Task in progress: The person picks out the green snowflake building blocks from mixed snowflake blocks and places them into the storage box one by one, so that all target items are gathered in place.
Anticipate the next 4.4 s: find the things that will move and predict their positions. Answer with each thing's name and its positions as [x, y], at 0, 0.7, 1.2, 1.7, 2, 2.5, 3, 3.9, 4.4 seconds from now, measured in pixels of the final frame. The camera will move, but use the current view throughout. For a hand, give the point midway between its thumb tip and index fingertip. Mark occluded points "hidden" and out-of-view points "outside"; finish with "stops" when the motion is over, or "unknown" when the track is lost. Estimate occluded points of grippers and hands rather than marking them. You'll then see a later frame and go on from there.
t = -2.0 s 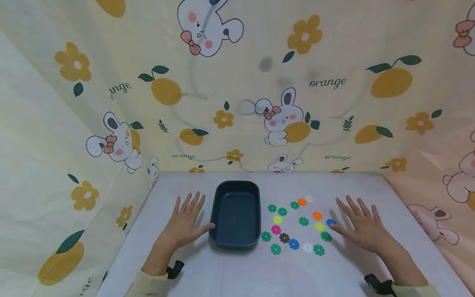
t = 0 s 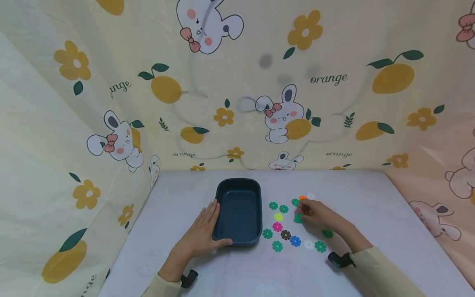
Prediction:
green snowflake block: [298, 219] [257, 207] [234, 217] [226, 224] stops
right hand: [302, 216] [264, 204] [240, 213] [232, 219] [230, 221] [234, 211] [259, 196] [278, 205] [278, 201]

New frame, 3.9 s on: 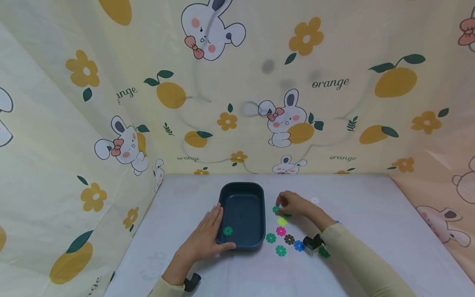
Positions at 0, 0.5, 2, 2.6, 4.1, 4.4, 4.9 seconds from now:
green snowflake block: [276, 210] [275, 209] [232, 217] [230, 221] stops
right hand: [281, 209] [281, 205] [238, 212] [236, 216] [290, 209] [291, 212] [291, 209]

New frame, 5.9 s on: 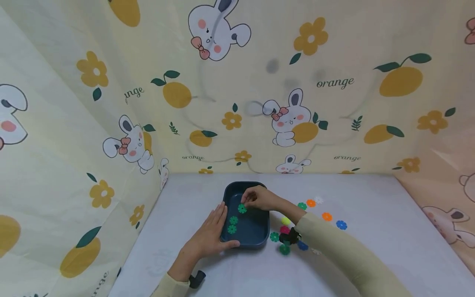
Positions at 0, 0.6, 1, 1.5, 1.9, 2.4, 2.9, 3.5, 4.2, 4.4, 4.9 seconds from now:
green snowflake block: [302, 206] [302, 206] [302, 206] [302, 206] [302, 206] [302, 206] [301, 204] [298, 206] [266, 192] [255, 194] [240, 199]
right hand: [248, 204] [243, 206] [243, 207] [246, 200] [268, 193] [294, 198] [304, 205] [301, 203] [271, 190] [261, 191] [246, 196]

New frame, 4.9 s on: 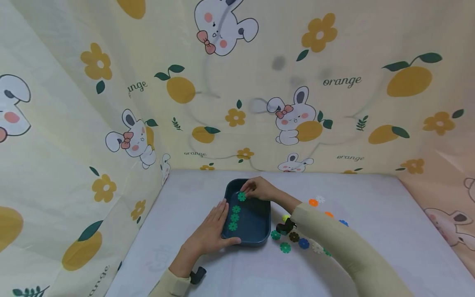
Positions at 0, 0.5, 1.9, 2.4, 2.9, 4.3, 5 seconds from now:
green snowflake block: [275, 235] [275, 235] [275, 235] [275, 235] [275, 235] [269, 212] [246, 220]
right hand: [248, 193] [246, 195] [268, 192] [282, 215] [280, 233] [276, 209] [250, 216]

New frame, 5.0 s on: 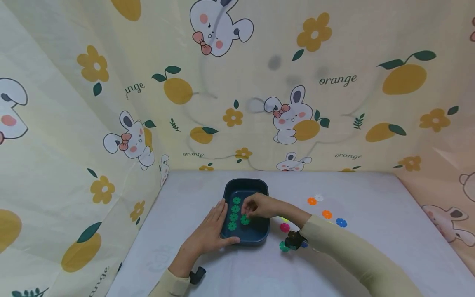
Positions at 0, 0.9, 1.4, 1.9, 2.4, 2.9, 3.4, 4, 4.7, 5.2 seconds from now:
green snowflake block: [284, 246] [284, 246] [284, 246] [284, 246] [284, 246] [284, 246] [284, 236] [267, 212] [244, 214] [243, 216]
right hand: [249, 215] [246, 221] [251, 211] [277, 215] [287, 238] [288, 246] [288, 232] [272, 210] [248, 210] [247, 212]

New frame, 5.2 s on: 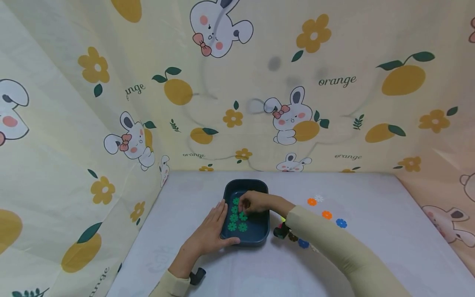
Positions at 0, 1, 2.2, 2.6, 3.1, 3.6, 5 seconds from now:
green snowflake block: [328, 249] [328, 249] [328, 249] [328, 248] [328, 249] [307, 222] [246, 207]
right hand: [247, 212] [266, 202] [327, 244] [333, 249] [334, 244] [312, 220] [250, 202]

